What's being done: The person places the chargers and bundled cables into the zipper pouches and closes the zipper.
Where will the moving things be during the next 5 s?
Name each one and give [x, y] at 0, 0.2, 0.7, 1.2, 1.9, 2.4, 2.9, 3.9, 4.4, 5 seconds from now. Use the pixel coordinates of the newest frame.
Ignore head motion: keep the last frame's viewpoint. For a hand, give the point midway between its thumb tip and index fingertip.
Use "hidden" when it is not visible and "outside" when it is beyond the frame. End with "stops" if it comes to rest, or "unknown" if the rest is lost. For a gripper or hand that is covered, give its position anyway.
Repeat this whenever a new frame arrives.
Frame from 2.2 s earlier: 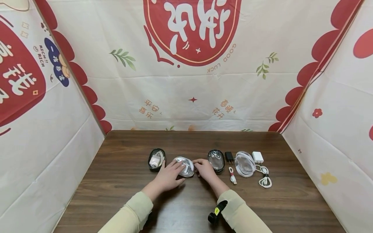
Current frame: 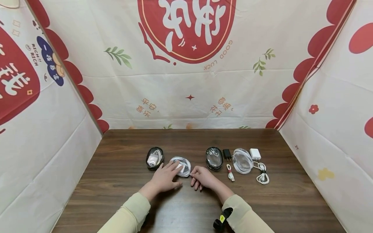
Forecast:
right hand: [197, 176] [198, 174] [200, 164] [200, 164] [200, 165] [200, 171] [194, 176] [197, 163] stops

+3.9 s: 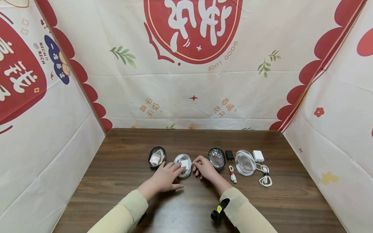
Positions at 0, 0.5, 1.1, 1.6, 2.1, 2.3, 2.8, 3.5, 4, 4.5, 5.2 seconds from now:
right hand: [200, 164] [199, 164] [199, 164] [200, 165] [200, 169] [199, 172] [199, 175] [203, 169] [202, 164] [202, 165] [205, 169]

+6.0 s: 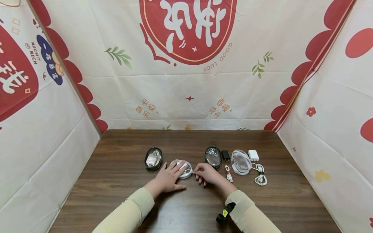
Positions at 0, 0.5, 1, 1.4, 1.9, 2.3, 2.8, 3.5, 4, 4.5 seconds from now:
right hand: [201, 173] [200, 172] [199, 166] [198, 164] [198, 164] [199, 166] [199, 169] [198, 174] stops

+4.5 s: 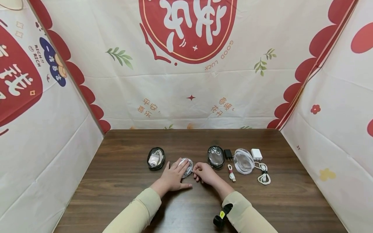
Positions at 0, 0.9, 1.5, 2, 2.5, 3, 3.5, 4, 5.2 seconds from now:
white-rimmed clear zipper pouch: [184, 168] [185, 167] [183, 168] [183, 163] [183, 160] stops
black-rimmed clear zipper pouch: [216, 157] [216, 157] [216, 157] [216, 157] [216, 157] [216, 157] [216, 157] [215, 158] [208, 160]
right hand: [199, 172] [201, 170] [196, 173] [197, 165] [197, 161] [206, 163] [224, 163] [227, 158] [222, 163]

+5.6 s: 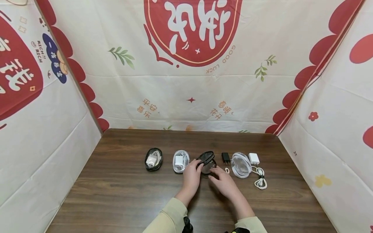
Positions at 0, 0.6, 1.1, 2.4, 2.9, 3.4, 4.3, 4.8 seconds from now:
black-rimmed clear zipper pouch: [207, 164] [205, 167] [204, 168] stops
white cable with red tie: [227, 172] [227, 172] [227, 172] [226, 174] [211, 172] [206, 174] [204, 170] [204, 170]
right hand: [215, 173] [211, 180] [214, 178] [237, 175] [224, 171] [217, 170] [224, 165] [231, 159]

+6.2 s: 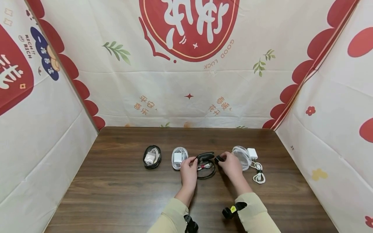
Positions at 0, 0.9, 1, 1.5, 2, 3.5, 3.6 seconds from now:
black charger: [219, 160] [214, 167] [213, 169] [211, 173] stops
left hand: [203, 159] [209, 157] [209, 157] [211, 159] [211, 160] [208, 170] [209, 170]
right hand: [226, 160] [221, 168] [219, 170] [217, 173] [221, 169] [222, 164] [222, 164]

